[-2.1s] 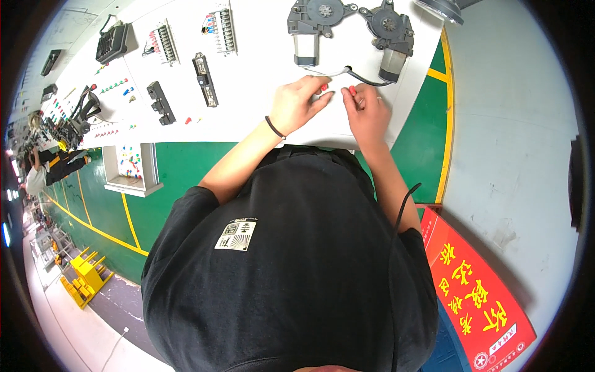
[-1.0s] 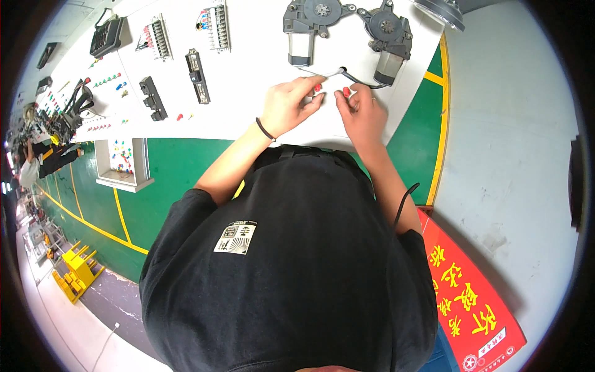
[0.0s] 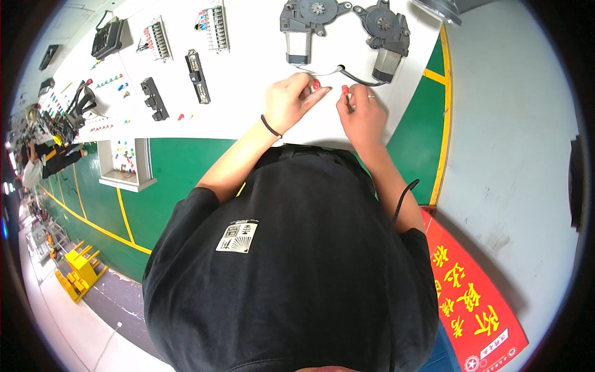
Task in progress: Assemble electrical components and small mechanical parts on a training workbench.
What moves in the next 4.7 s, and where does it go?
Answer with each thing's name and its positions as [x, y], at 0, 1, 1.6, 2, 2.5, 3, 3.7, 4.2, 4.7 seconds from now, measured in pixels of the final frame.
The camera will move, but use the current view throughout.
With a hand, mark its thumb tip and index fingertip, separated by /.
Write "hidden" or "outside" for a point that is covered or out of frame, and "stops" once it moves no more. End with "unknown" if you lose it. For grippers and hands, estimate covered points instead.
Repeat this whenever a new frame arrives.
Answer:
left hand: [320, 94]/[315, 81] [322, 84]/[317, 84] [313, 82]/[318, 71] [329, 91]/[331, 80] [314, 87]/[321, 77] [320, 96]/[319, 88] [324, 88]/[314, 88] [325, 89]/[312, 90] [322, 92]/[315, 85]
right hand: [341, 94]/[351, 96] [344, 89]/[345, 85] [339, 93]/[345, 91] [347, 88]/[354, 88] [340, 86]/[344, 87] [342, 98]/[344, 94] [341, 91]/[344, 88] [341, 97]/[343, 94] [340, 93]/[346, 94]

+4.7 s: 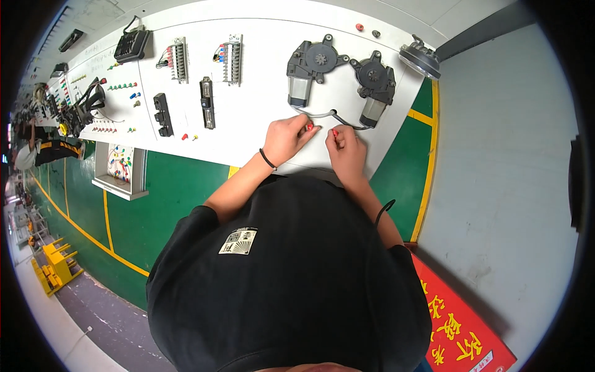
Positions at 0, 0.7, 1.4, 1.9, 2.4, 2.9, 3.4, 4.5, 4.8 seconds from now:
left hand: [315, 131]/[309, 125] [317, 129]/[309, 125] [316, 132]/[312, 126] [317, 130]/[309, 129] [313, 132]/[313, 126] [312, 137]/[320, 126] [317, 130]/[309, 124] [311, 137]/[313, 131] [267, 136]/[268, 133]

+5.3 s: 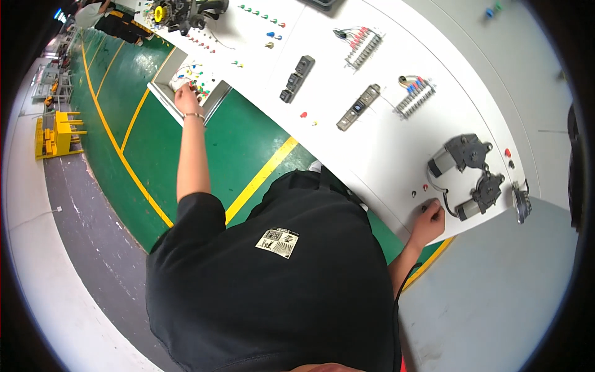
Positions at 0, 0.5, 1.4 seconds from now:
left hand: [187, 83]/[190, 83] [306, 152]/[309, 150] [429, 201]/[426, 195]
right hand: [438, 200]/[431, 206] [435, 201]/[430, 212] [438, 232]/[438, 233]

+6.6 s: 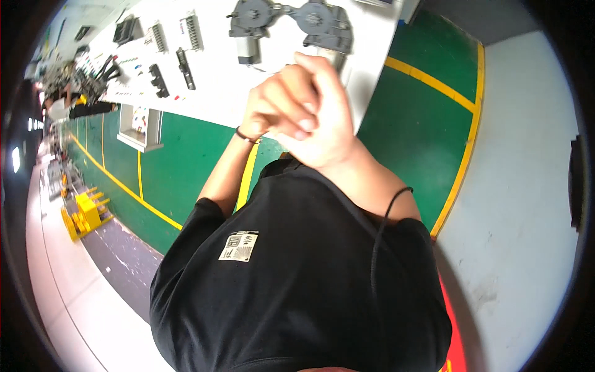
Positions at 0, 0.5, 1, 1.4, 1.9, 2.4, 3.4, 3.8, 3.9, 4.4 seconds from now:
left hand: [280, 97]/[303, 95] [293, 90]/[292, 83] [294, 94]/[292, 84] [296, 91]/[292, 85] [295, 90]/[292, 83] [296, 90]/[292, 84] [295, 90]/[291, 82] [296, 92]/[292, 85] [297, 94]/[292, 87] [299, 90]/[297, 86]
right hand: [309, 51]/[317, 106] [308, 49]/[326, 102] [285, 123]/[286, 52] [297, 146]/[295, 64] [297, 147]/[303, 79] [298, 148]/[307, 82] [313, 136]/[317, 74] [312, 143]/[322, 79] [314, 152]/[320, 77] [416, 95]/[422, 67]

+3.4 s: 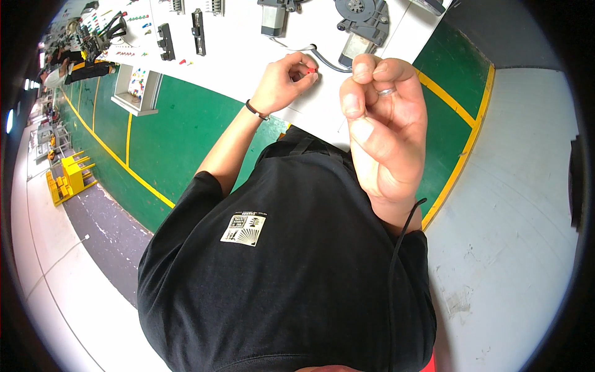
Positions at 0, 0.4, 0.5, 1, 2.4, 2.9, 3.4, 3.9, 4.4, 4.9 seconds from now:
left hand: [316, 76]/[313, 67] [317, 79]/[313, 70] [317, 80]/[314, 72] [319, 77]/[317, 72] [330, 77]/[321, 71] [328, 74]/[319, 74] [321, 80]/[322, 74] [312, 76]/[312, 69] [314, 76]/[308, 72] [319, 78]/[313, 70]
right hand: [356, 130]/[377, 70] [357, 139]/[381, 76] [358, 148]/[380, 74] [446, 109]/[454, 83] [451, 122]/[436, 118] [444, 119]/[435, 115] [449, 123]/[445, 116] [499, 131]/[479, 81] [520, 138]/[509, 80] [458, 127]/[445, 121]

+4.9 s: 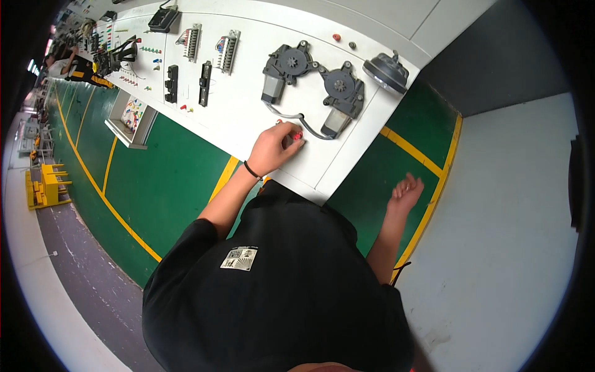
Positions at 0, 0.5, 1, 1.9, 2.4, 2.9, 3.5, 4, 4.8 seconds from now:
right hand: [419, 176]/[407, 173] [405, 171]/[395, 167] [397, 166]/[389, 163] [379, 175]/[372, 172] [378, 180]/[371, 178] [380, 179]/[374, 178] [379, 181]/[374, 181] [387, 186]/[376, 186] [427, 184]/[409, 167]

